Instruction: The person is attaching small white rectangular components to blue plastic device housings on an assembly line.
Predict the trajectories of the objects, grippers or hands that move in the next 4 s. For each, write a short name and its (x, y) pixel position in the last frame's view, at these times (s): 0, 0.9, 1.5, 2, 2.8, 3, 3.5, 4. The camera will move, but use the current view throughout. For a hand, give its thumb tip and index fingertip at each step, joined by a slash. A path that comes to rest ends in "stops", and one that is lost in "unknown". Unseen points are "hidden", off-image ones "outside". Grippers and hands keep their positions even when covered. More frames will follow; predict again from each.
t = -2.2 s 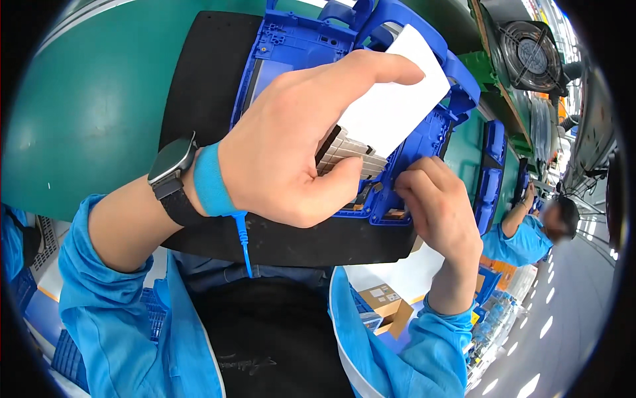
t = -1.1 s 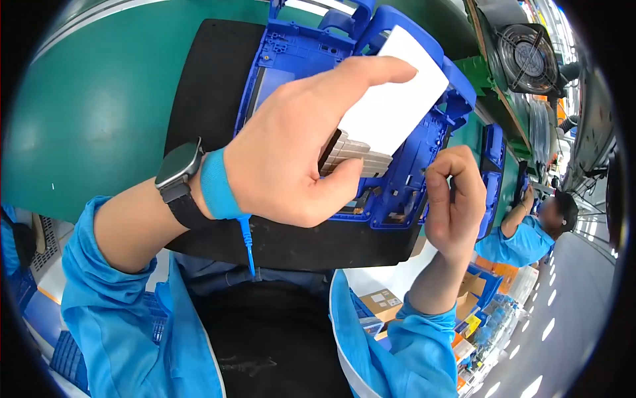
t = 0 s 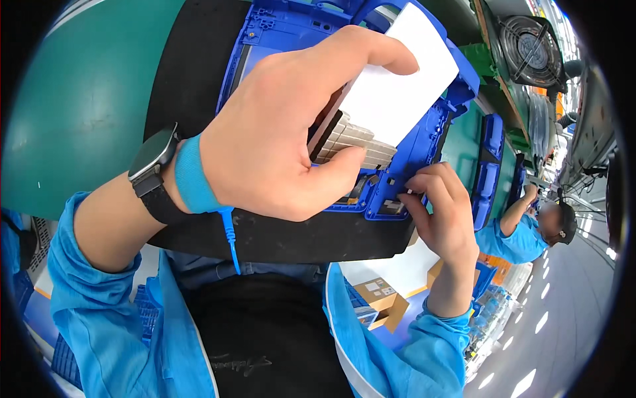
white backing sheet with gray pads: (388, 98) (397, 101) (395, 72) (367, 74) (365, 87) (352, 80) (352, 82) outside
left hand: (329, 140)/(395, 64) (345, 151)/(419, 79) (337, 122)/(419, 22) (306, 135)/(384, 34) (303, 141)/(387, 40) (303, 137)/(383, 35) (302, 140)/(379, 33) unknown
right hand: (406, 196)/(411, 188) (369, 150)/(372, 140) (411, 125)/(412, 127) (373, 125)/(375, 124) (346, 140)/(350, 130) (343, 130)/(347, 120) (347, 137)/(353, 136) (360, 162)/(357, 158)

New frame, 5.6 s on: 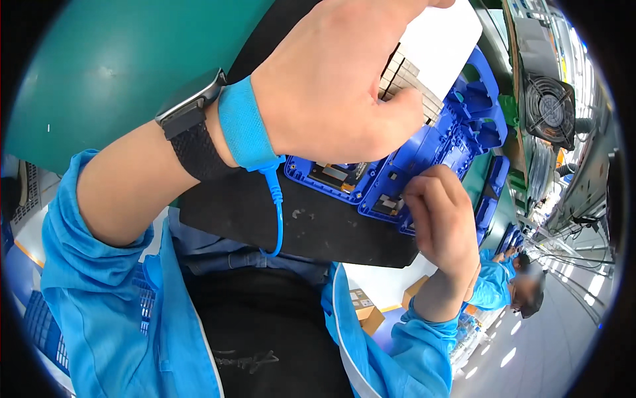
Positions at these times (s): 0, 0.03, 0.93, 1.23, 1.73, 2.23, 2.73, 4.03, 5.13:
white backing sheet with gray pads: (429, 55) (428, 55) (438, 62) (454, 103) (482, 91) (476, 94) (470, 85) outside outside
left hand: (419, 91)/outside (418, 88)/outside (406, 102)/(453, 20) (396, 141)/(469, 75) (391, 146)/(481, 89) (388, 154)/(474, 92) (390, 142)/(473, 81) unknown
right hand: (412, 195)/(412, 192) (411, 195)/(412, 192) (409, 193)/(414, 187) (436, 159)/(449, 153) (415, 141)/(426, 133) (410, 131)/(419, 128) (412, 127)/(420, 129) (358, 133)/(359, 125) (366, 128)/(354, 115)

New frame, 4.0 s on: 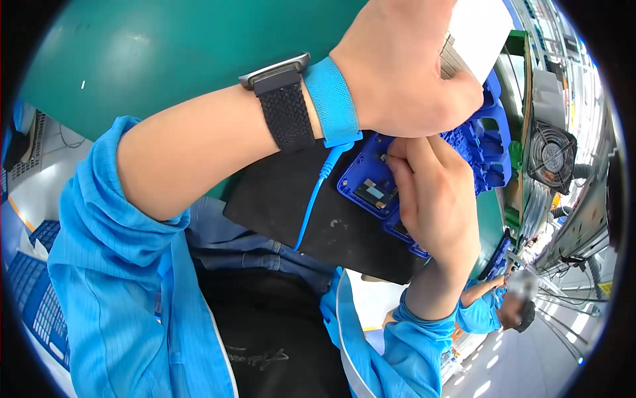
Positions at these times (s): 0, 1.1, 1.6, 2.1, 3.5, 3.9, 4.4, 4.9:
white backing sheet with gray pads: (475, 38) (478, 43) (480, 44) (482, 46) (381, 82) (479, 261) (460, 276) (460, 276)
black foam tray: (358, 179) (358, 179) (358, 179) (358, 179) (369, 192) (418, 239) (435, 248) (465, 247)
blue plastic housing: (393, 149) (393, 149) (393, 149) (393, 149) (377, 130) (444, 204) (451, 212) (463, 239)
blue plastic housing: (437, 169) (437, 169) (437, 169) (437, 169) (415, 175) (456, 235) (464, 225) (478, 237)
blue plastic housing: (467, 189) (467, 189) (467, 189) (467, 189) (448, 208) (471, 254) (473, 234) (489, 232)
left hand: (455, 66)/outside (479, 74)/outside (481, 72)/outside (483, 72)/outside (345, 128)/(364, 6) (436, 332)/(498, 193) (440, 293)/(471, 252) (443, 288)/(469, 257)
right hand: (394, 161)/(398, 154) (401, 157)/(393, 144) (398, 159)/(398, 144) (398, 181)/(403, 173) (431, 233)/(441, 224) (446, 258)/(454, 249) (456, 262)/(465, 258) (423, 275)/(436, 270)

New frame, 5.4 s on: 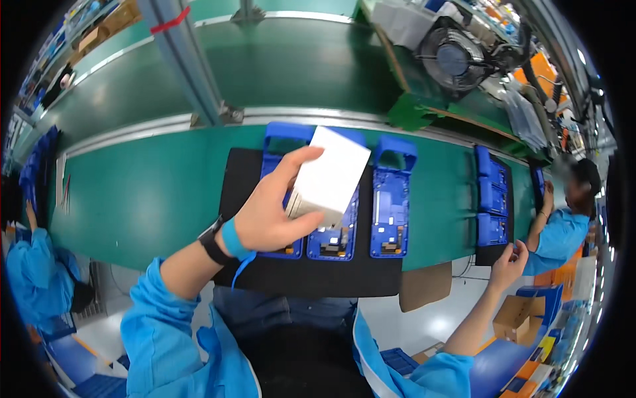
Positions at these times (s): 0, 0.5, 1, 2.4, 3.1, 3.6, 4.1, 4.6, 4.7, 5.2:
white backing sheet with gray pads: (328, 177) (325, 178) (333, 171) (330, 172) (327, 176) (321, 179) (310, 180) (309, 186) (307, 186) (304, 187)
left hand: (318, 216)/(318, 151) (310, 218)/(322, 167) (310, 219)/(328, 168) (311, 219)/(328, 166) (311, 219)/(328, 166) (311, 216)/(322, 159) (300, 210)/(312, 152) (301, 206)/(305, 145) (300, 209)/(305, 148) (297, 209)/(304, 150)
right hand: (508, 246)/(513, 241) (322, 214)/(322, 208) (313, 209)/(311, 203) (321, 206)/(320, 205) (315, 209)/(313, 206) (326, 201)/(324, 201) (411, 206)/(410, 206) (402, 228)/(398, 226) stops

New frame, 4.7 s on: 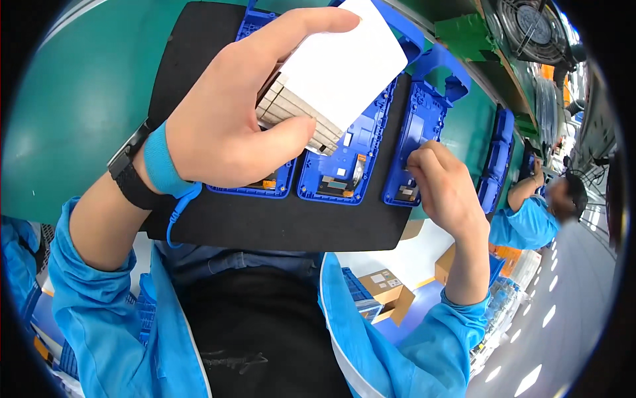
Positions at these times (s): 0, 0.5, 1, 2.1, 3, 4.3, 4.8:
white backing sheet with gray pads: (334, 78) (328, 78) (331, 80) (332, 81) (346, 77) (229, 33) (258, 34)
left hand: (311, 117)/(347, 13) (306, 114)/(345, 14) (311, 119)/(358, 12) (311, 117)/(361, 14) (307, 119)/(376, 35) (258, 55)/outside (244, 62)/outside
right hand: (419, 169)/(418, 166) (417, 170)/(417, 164) (422, 172)/(426, 168) (427, 183)/(426, 179) (359, 142)/(362, 134) (357, 149)/(354, 147) (361, 152)/(361, 149)

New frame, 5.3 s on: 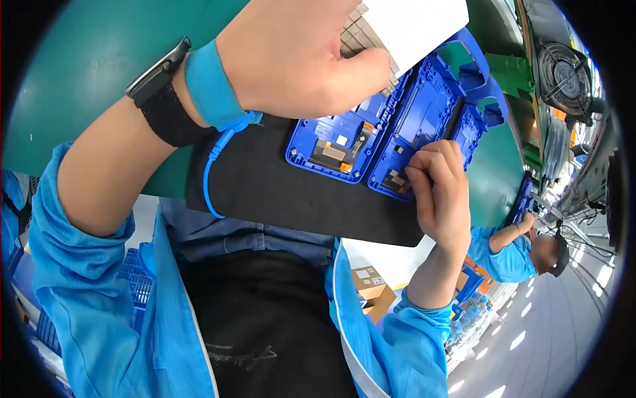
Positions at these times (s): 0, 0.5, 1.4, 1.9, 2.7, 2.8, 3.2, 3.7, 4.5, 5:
white backing sheet with gray pads: (402, 30) (410, 29) (413, 35) (408, 25) (416, 14) (415, 16) (417, 18) (416, 19) stops
left hand: (379, 44)/outside (391, 47)/outside (392, 54)/outside (390, 53)/outside (383, 46)/outside stops
right hand: (412, 168)/(415, 167) (412, 211)/(421, 210) (296, 225)/(302, 224) (374, 232)/(376, 231) (365, 147)/(367, 134) (363, 151)/(368, 138) (367, 151)/(369, 139) (363, 148)/(363, 139) (363, 145)/(365, 136) (366, 142)/(370, 136)

